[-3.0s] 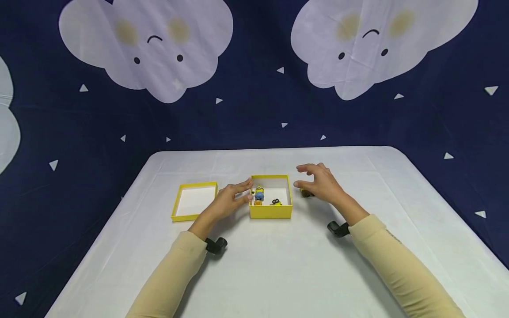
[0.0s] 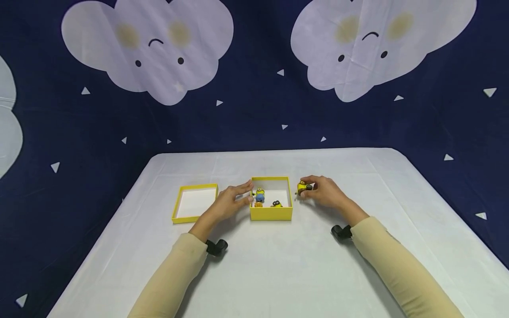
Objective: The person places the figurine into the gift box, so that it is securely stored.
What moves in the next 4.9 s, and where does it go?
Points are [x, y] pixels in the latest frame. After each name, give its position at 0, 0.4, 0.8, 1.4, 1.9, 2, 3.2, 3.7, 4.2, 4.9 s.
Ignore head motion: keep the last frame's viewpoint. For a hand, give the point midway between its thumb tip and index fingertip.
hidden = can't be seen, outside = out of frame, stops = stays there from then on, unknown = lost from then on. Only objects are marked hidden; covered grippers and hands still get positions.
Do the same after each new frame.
yellow and black minion figurine: [304, 187] [303, 184] [299, 180] [288, 180] [281, 183] [280, 184] [277, 191] [276, 193] stops
right hand: [302, 187] [301, 184] [297, 179] [286, 179] [279, 183] [278, 184] [276, 190] stops

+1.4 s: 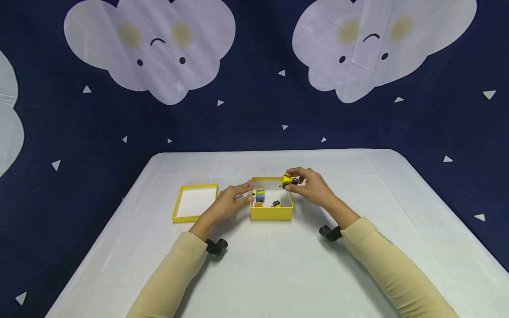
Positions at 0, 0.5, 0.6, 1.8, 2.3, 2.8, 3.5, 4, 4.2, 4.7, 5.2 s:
yellow and black minion figurine: [289, 180] [281, 183] [281, 184] [277, 191] [277, 193] stops
right hand: [287, 180] [280, 183] [278, 184] [276, 190] [276, 193] [276, 193] [277, 191] [278, 188] [278, 185] [276, 185] [258, 192]

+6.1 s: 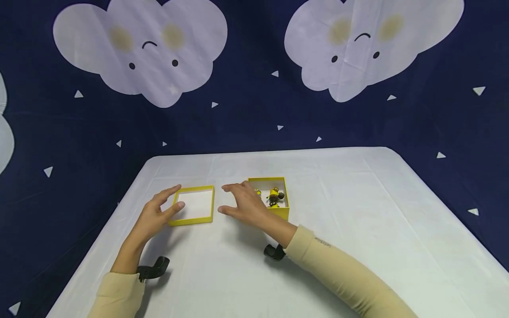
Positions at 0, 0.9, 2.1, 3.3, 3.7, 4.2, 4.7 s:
yellow box lid with white interior: [192, 205] [192, 205] [192, 205] [190, 192] [199, 182] [215, 172] [235, 165]
left hand: [183, 195] [173, 207] [172, 214] [166, 202] [176, 193] [193, 185] [213, 181]
right hand: [221, 198] [208, 207] [211, 210] [211, 197] [222, 190] [239, 182] [257, 176]

